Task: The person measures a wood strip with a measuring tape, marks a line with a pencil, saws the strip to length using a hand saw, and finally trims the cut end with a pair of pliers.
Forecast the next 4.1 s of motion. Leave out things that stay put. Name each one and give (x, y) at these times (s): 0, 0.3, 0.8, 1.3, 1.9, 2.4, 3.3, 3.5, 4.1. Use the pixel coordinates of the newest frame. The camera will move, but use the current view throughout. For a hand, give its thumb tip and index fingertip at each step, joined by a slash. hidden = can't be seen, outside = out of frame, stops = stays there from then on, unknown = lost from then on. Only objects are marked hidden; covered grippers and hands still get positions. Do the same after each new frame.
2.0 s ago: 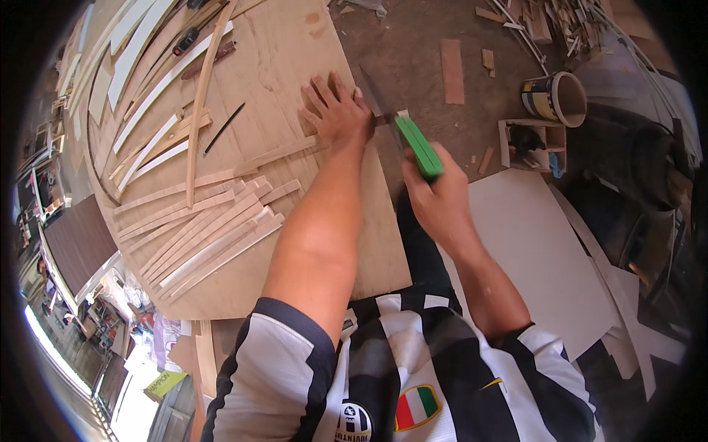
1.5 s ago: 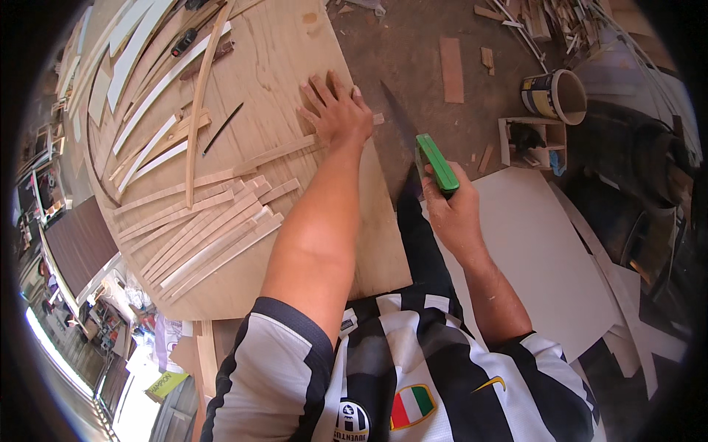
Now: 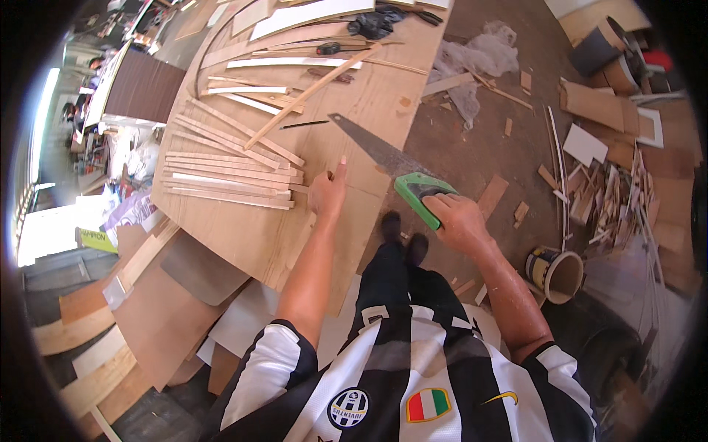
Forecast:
hand saw with green handle: (393, 166) (361, 157) (340, 125) (334, 120) stops
short wood strip: (309, 224) (311, 195) (312, 180) (307, 165) (325, 152) (326, 131) (343, 256) (344, 332) (372, 418)
dark brown sanding stick: (331, 75) (331, 75) (331, 75) (331, 75) (322, 70) (308, 58) (252, 225) (269, 338) outside
left hand: (344, 161)/(335, 186) (292, 158)/(305, 176) (261, 160)/(278, 157) (257, 166)/(271, 153) (278, 138)/(296, 130) (287, 115)/(302, 108) (268, 252)/(286, 229) (292, 340)/(303, 314) (365, 435)/(377, 412)
right hand: (433, 219)/(426, 202) (405, 187)/(394, 180) (385, 117)/(379, 114) (285, 101)/(283, 84) (328, 82)/(337, 73) (315, 70)/(322, 66) (266, 220)/(246, 219) (278, 324)/(263, 323) (357, 429)/(346, 429)

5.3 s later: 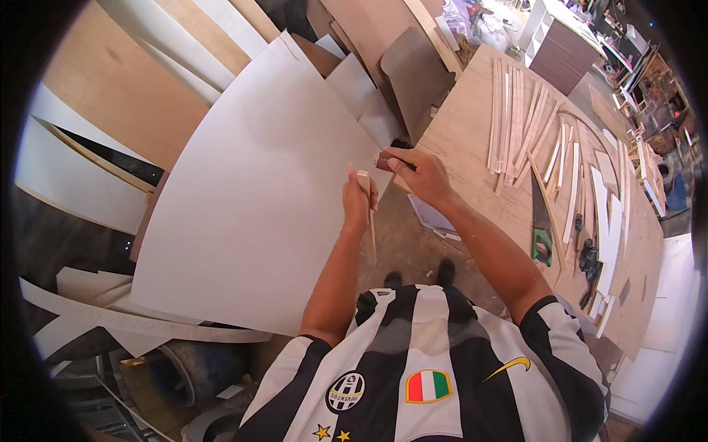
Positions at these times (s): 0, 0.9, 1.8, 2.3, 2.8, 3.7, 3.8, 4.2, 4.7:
short wood strip: (370, 212) (378, 210) (394, 204) (396, 174) (395, 173) (434, 178) (457, 180) (502, 210) (527, 207)
dark brown sanding stick: (395, 164) (410, 150) (412, 151) (423, 145) (428, 154) (459, 174) (475, 177) (532, 187) (555, 212)
left hand: (352, 168)/(372, 189) (371, 156)/(382, 183) (392, 164)/(410, 182) (397, 169)/(405, 182) (395, 173)/(400, 178) (438, 181)/(438, 186) (461, 179)/(460, 186) (522, 175)/(515, 183) (535, 175)/(528, 183)
right hand: (390, 163)/(385, 153) (405, 152)/(407, 143) (398, 162)/(398, 166) (421, 149)/(429, 148) (424, 151)/(428, 159) (455, 175)/(456, 184) (472, 179)/(471, 184) (527, 190)/(527, 186) (551, 208)/(560, 206)

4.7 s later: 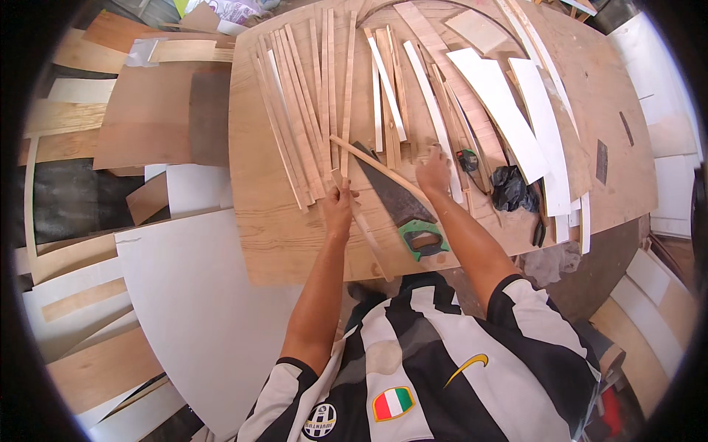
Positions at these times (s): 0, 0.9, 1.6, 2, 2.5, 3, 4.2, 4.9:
short wood strip: (363, 225) (370, 217) (369, 222) (374, 221) (373, 225) (349, 216) (258, 281) (273, 296)
second short wood strip: hidden hidden hidden (440, 120) (440, 120) (426, 148) (267, 271) (316, 260)
left hand: (346, 180)/(352, 186) (353, 177)/(359, 180) (346, 181)/(353, 184) (354, 177)/(360, 179) (352, 181)/(359, 184) (329, 187)/(339, 186) (206, 289)/(220, 269) (217, 273)/(236, 247)
right hand: (421, 161)/(434, 147) (416, 148)/(415, 139) (403, 150)/(411, 145) (435, 154)/(445, 152) (448, 155)/(456, 150) (427, 149)/(425, 149) (316, 292)/(315, 276) (286, 245)/(287, 234)

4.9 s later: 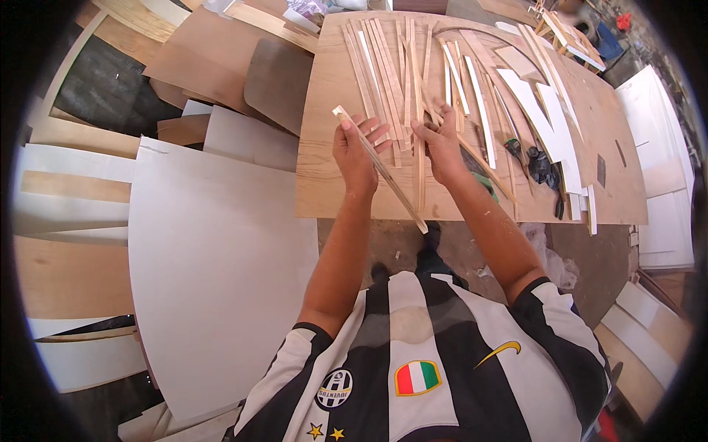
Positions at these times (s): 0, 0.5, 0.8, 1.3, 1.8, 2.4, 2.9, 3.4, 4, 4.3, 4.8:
short wood strip: (382, 169) (386, 167) (388, 166) (392, 172) (401, 176) (368, 155) (362, 168) (361, 182) (363, 183) (370, 182) (371, 176)
second short wood strip: (421, 155) (405, 133) (393, 142) (405, 149) (404, 164) (366, 145) (357, 159) (357, 175) (361, 176) (367, 176) (369, 168)
left hand: (344, 120)/(359, 117) (350, 133)/(367, 124) (353, 134)/(372, 123) (357, 133)/(374, 123) (366, 131)/(385, 128) (322, 123)/(342, 123) (280, 154)/(300, 145) (283, 170)/(307, 162) (295, 167)/(315, 162) (304, 174)/(325, 168) (338, 176)/(318, 173)
right hand: (418, 118)/(412, 117) (422, 121)/(409, 132) (393, 152)/(406, 146) (404, 156)/(414, 157) (401, 162)/(404, 159) (406, 187)/(409, 168) (427, 193)/(427, 169) (418, 201)/(419, 181) (422, 196)/(417, 186) (424, 187)/(418, 182) (425, 175)/(419, 172)

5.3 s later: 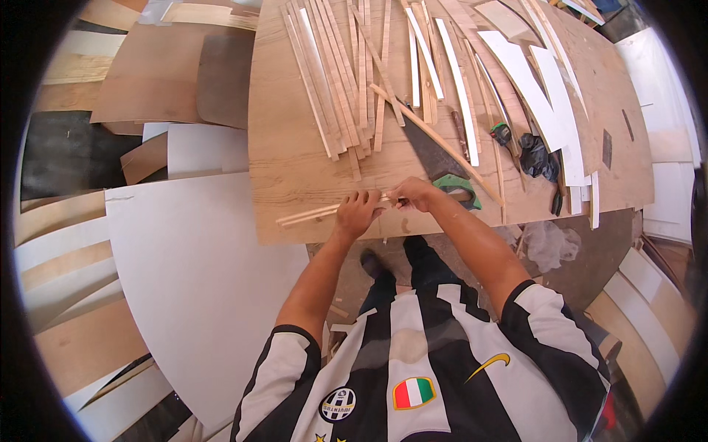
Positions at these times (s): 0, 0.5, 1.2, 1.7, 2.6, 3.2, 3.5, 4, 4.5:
hand saw with green handle: (436, 164) (436, 164) (412, 160) stops
black pencil: hidden hidden hidden (422, 138) (440, 157) (405, 189) stops
long wood strip: (439, 140) (435, 141) (438, 142) (439, 129) (456, 127) stops
left hand: (380, 210)/(376, 193) (375, 209)/(372, 194) (375, 205)/(372, 190) (375, 202)/(371, 188) (366, 203)/(361, 197) stops
right hand: (384, 192)/(386, 197) (422, 169)/(436, 154) (412, 187)/(431, 157) (449, 141)/(453, 134) (422, 166)/(424, 166) (393, 186)/(394, 184) stops

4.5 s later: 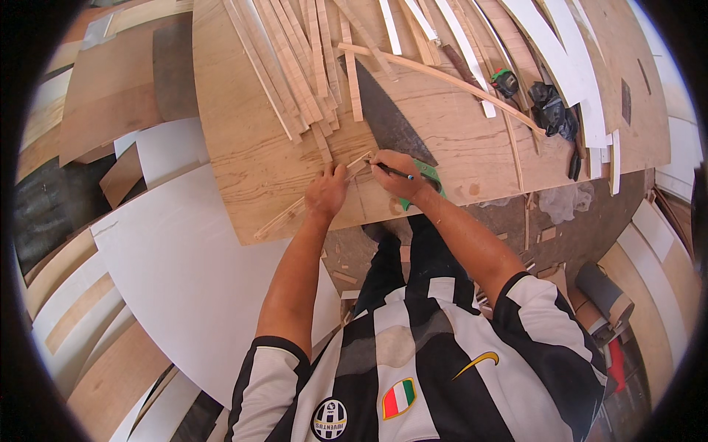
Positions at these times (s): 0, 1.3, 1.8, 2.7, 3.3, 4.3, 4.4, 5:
short wood strip: (313, 197) (311, 161) (287, 215) (274, 236) (300, 205) stops
second short wood strip: (311, 192) (309, 157) (284, 211) (269, 231) (296, 201) stops
black pencil: (391, 170) (366, 175) (332, 227) (333, 219) (358, 180) (360, 162) (364, 162) (384, 173)
left hand: (346, 182)/(340, 171) (313, 158)/(306, 162) (239, 196)/(252, 192) (224, 239)/(242, 227) (250, 207)/(252, 209) (345, 187)/(339, 176) stops
right hand: (375, 167)/(375, 164) (361, 182)/(369, 179) (330, 241)/(339, 219) (324, 244)/(330, 221) (339, 207)/(346, 196) (347, 179)/(356, 172) (355, 174)/(367, 168) (364, 171)/(365, 171)

